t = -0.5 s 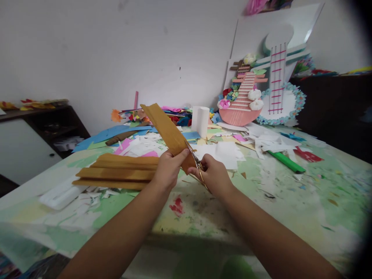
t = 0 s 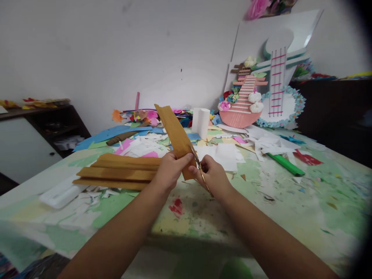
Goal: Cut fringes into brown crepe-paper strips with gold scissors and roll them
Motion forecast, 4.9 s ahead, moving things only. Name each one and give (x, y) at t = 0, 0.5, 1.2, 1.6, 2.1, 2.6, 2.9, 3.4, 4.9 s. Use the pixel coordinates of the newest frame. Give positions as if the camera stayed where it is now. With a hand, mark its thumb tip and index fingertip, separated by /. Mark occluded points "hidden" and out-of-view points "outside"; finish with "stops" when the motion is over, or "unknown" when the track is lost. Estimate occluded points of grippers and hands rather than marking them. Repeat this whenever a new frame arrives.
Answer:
brown crepe-paper strip: (178, 139) (177, 134) (183, 137) (194, 129) (192, 126) (198, 148) (200, 154) (193, 156) (171, 147)
gold scissors: (199, 167) (199, 166) (202, 165) (205, 167) (210, 158) (221, 154) (221, 153) (211, 158) (200, 163)
left hand: (193, 154)/(193, 152) (194, 155)/(194, 154) (197, 161)/(198, 160) (201, 168)/(200, 163) (201, 161)/(200, 160) (204, 172)/(205, 171) (205, 175)/(205, 176) (194, 153)/(196, 153) (178, 145)/(175, 145)
right hand: (191, 169)/(203, 170) (190, 169)/(203, 171) (191, 170)/(203, 169) (192, 168)/(204, 167) (199, 159)/(204, 152) (209, 151)/(217, 144) (209, 153)/(216, 146) (199, 160)/(204, 154) (190, 169)/(202, 163)

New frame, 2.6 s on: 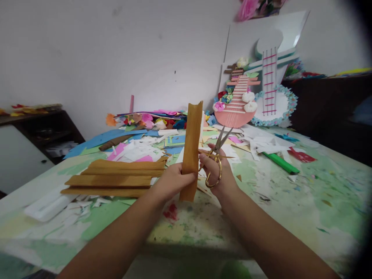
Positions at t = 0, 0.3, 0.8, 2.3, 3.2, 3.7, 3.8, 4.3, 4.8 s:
brown crepe-paper strip: (191, 151) (193, 157) (186, 159) (164, 151) (175, 149) (176, 146) (176, 149) (177, 155) (175, 154)
gold scissors: (214, 156) (214, 155) (205, 160) (194, 166) (193, 170) (195, 171) (194, 173) (192, 175) (192, 176)
left hand: (198, 175)/(199, 174) (198, 178)/(199, 179) (187, 156)/(190, 156) (170, 149)/(167, 149) (182, 154)/(182, 153) (183, 158)/(183, 161) (183, 159)/(183, 161) (183, 159)/(184, 159) (181, 159)/(181, 160)
right hand: (202, 154)/(210, 146) (202, 156)/(210, 148) (193, 163)/(198, 157) (184, 172)/(197, 166) (181, 174)/(194, 169) (182, 177)/(194, 171) (182, 177)/(194, 172) (182, 179)/(195, 177) (179, 182)/(192, 173)

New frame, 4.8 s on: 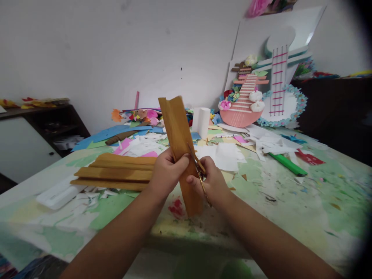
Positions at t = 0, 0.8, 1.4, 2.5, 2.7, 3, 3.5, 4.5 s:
brown crepe-paper strip: (183, 150) (182, 152) (183, 150) (188, 153) (191, 153) (194, 154) stops
gold scissors: (199, 172) (199, 171) (199, 176) (202, 169) (204, 166) (208, 167) stops
left hand: (189, 155)/(188, 156) (190, 157)/(189, 156) (187, 153)/(188, 157) (196, 159)/(196, 168) (198, 162)/(199, 170) (201, 166)/(201, 172) (200, 167)/(201, 174) (203, 169)/(202, 177)
right hand: (186, 178)/(198, 170) (185, 177)/(201, 174) (185, 179)/(198, 173) (188, 174)/(198, 170) (195, 169)/(199, 166) (198, 173)/(201, 162) (193, 178)/(205, 168) (197, 174)/(206, 172)

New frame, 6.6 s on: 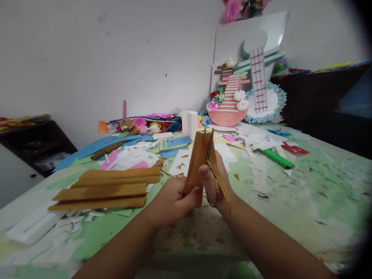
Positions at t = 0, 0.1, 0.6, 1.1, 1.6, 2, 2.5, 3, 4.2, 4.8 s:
brown crepe-paper strip: (196, 166) (197, 167) (196, 167) (193, 168) (191, 167) (189, 168) (187, 166) (191, 168) stops
gold scissors: (209, 164) (209, 164) (210, 163) (207, 162) (207, 159) (208, 156) (200, 161) (203, 161) (205, 160) (208, 159)
thin brown crepe-paper offcut: (221, 183) (224, 185) (226, 185) (224, 184) (224, 184) (227, 182) (220, 186) (224, 189) (225, 190) (226, 192)
left hand: (202, 190)/(200, 205) (202, 190)/(200, 207) (200, 191)/(196, 206) (198, 192)/(192, 207) (195, 187)/(186, 200) (193, 183)/(186, 194) (193, 180)/(187, 192) (195, 185)/(190, 197) (197, 188)/(189, 200) (200, 189)/(194, 200)
right hand: (198, 168)/(199, 154) (200, 165)/(201, 151) (197, 164)/(203, 151) (193, 166)/(199, 151) (194, 162)/(201, 161) (198, 156)/(202, 162) (189, 165)/(192, 161) (195, 162)/(189, 156) (193, 162)/(194, 160) (195, 162)/(199, 166)

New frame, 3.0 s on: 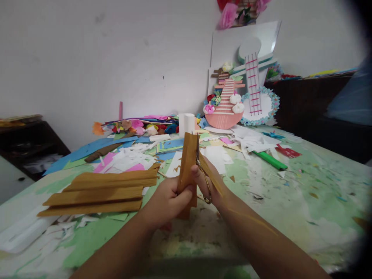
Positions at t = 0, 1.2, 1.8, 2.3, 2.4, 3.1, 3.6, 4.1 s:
brown crepe-paper strip: (187, 170) (188, 172) (189, 172) (190, 171) (185, 170) (171, 173) (174, 176) (167, 176)
gold scissors: (199, 164) (201, 163) (204, 161) (206, 159) (208, 158) (195, 163) (194, 164) (198, 160)
thin brown crepe-paper offcut: (220, 191) (221, 193) (222, 195) (223, 193) (224, 189) (212, 188) (212, 180) (223, 167)
left hand: (191, 187)/(186, 200) (193, 190)/(186, 203) (196, 192)/(190, 202) (196, 190)/(190, 201) (192, 184)/(190, 192) (169, 160)/(174, 158) (176, 163)/(185, 158) (169, 161)/(165, 157)
right hand: (191, 165)/(186, 158) (190, 164)/(191, 163) (191, 165)/(195, 169) (194, 161)/(197, 166) (196, 159)/(198, 164) (182, 170)/(188, 162) (185, 173)/(183, 160) (192, 170)/(196, 155)

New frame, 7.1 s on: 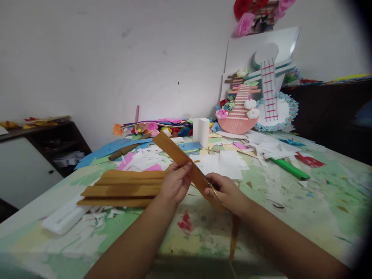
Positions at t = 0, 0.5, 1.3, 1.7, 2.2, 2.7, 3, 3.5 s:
brown crepe-paper strip: (186, 164) (185, 164) (195, 165) (190, 157) (191, 160) (191, 159) (189, 160) (185, 157)
left hand: (192, 163)/(190, 161) (191, 162)/(188, 162) (201, 170)/(199, 166) (194, 163)/(195, 161) (195, 164)/(195, 163) (198, 167)/(196, 165) stops
right hand: (203, 189)/(204, 187) (201, 192)/(204, 188) (208, 185)/(206, 183) (202, 186)/(207, 178) (201, 188)/(205, 181) stops

